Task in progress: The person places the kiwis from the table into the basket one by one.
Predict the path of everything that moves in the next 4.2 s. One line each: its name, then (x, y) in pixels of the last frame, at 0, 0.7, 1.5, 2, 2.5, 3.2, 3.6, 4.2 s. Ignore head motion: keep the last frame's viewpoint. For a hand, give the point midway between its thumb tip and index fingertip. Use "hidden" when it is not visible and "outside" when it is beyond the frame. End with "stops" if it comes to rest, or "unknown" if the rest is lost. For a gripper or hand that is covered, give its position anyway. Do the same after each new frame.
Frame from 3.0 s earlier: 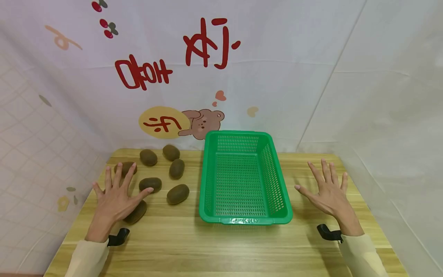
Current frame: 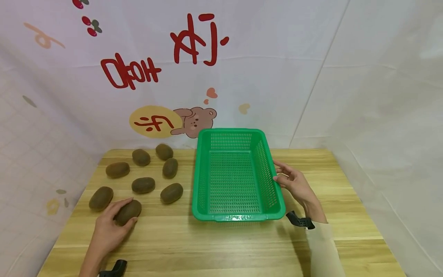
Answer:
brown kiwi: (128, 212) (129, 202) (140, 185) (150, 178) (166, 170) (185, 164) (196, 161) (209, 159)
left hand: (134, 211) (134, 201) (143, 184) (155, 175) (168, 168) (189, 163) (199, 159) (214, 157)

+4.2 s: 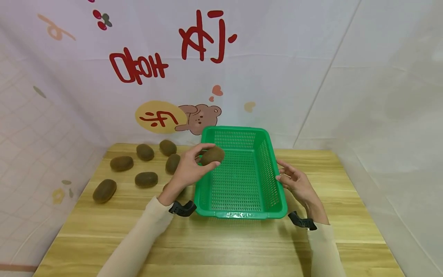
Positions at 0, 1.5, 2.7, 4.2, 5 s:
brown kiwi: (213, 156) (243, 204) stops
brown kiwi: (175, 189) (175, 189) (174, 188) (174, 180) (176, 169)
left hand: (217, 155) (178, 166) (175, 185) (174, 179) (177, 168)

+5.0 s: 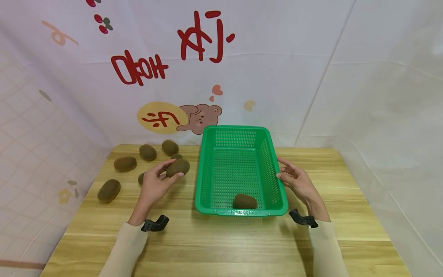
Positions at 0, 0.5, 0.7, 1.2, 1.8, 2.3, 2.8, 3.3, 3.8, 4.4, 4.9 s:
brown kiwi: (178, 168) (182, 163) (185, 161) (194, 157) (207, 154) (214, 161) (225, 201) stops
left hand: (179, 167) (183, 162) (186, 160) (194, 155) (208, 153) (214, 156) (206, 154) (192, 154) (180, 157) (168, 164) (158, 169)

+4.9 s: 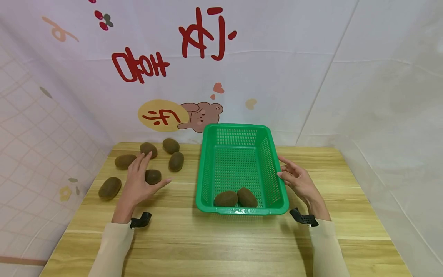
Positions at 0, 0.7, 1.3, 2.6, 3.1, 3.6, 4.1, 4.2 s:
brown kiwi: (151, 177) (150, 177) (150, 177) (159, 173) (169, 170) (176, 167) (180, 162) (180, 161)
left hand: (159, 167) (153, 171) (153, 176) (162, 172) (172, 169) (178, 166) (183, 161) (184, 160)

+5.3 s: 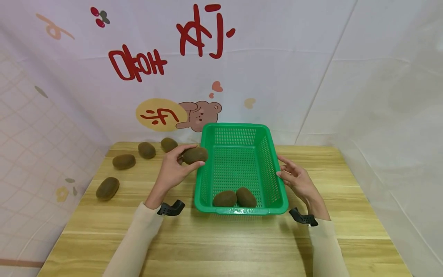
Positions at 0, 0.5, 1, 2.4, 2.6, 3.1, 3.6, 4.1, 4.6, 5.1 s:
brown kiwi: (195, 156) (205, 156) (213, 159) (243, 181) stops
left hand: (200, 155) (211, 156) (218, 156) (185, 150) (179, 152) (167, 155) (150, 158) (129, 164) (110, 172) (108, 180)

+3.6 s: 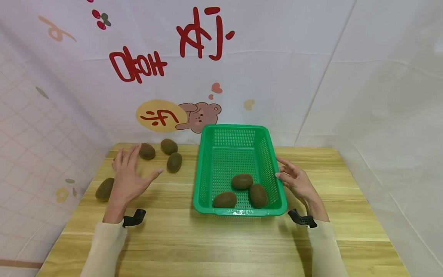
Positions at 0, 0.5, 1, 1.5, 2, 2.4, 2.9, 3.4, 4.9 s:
brown kiwi: (105, 189) (105, 189) (105, 189) (107, 187) (107, 188) (108, 188) (114, 183) (121, 181) (152, 166)
left hand: (150, 158) (129, 165) (110, 173) (108, 180) (106, 185) (108, 183) (114, 179) (122, 177) (153, 164)

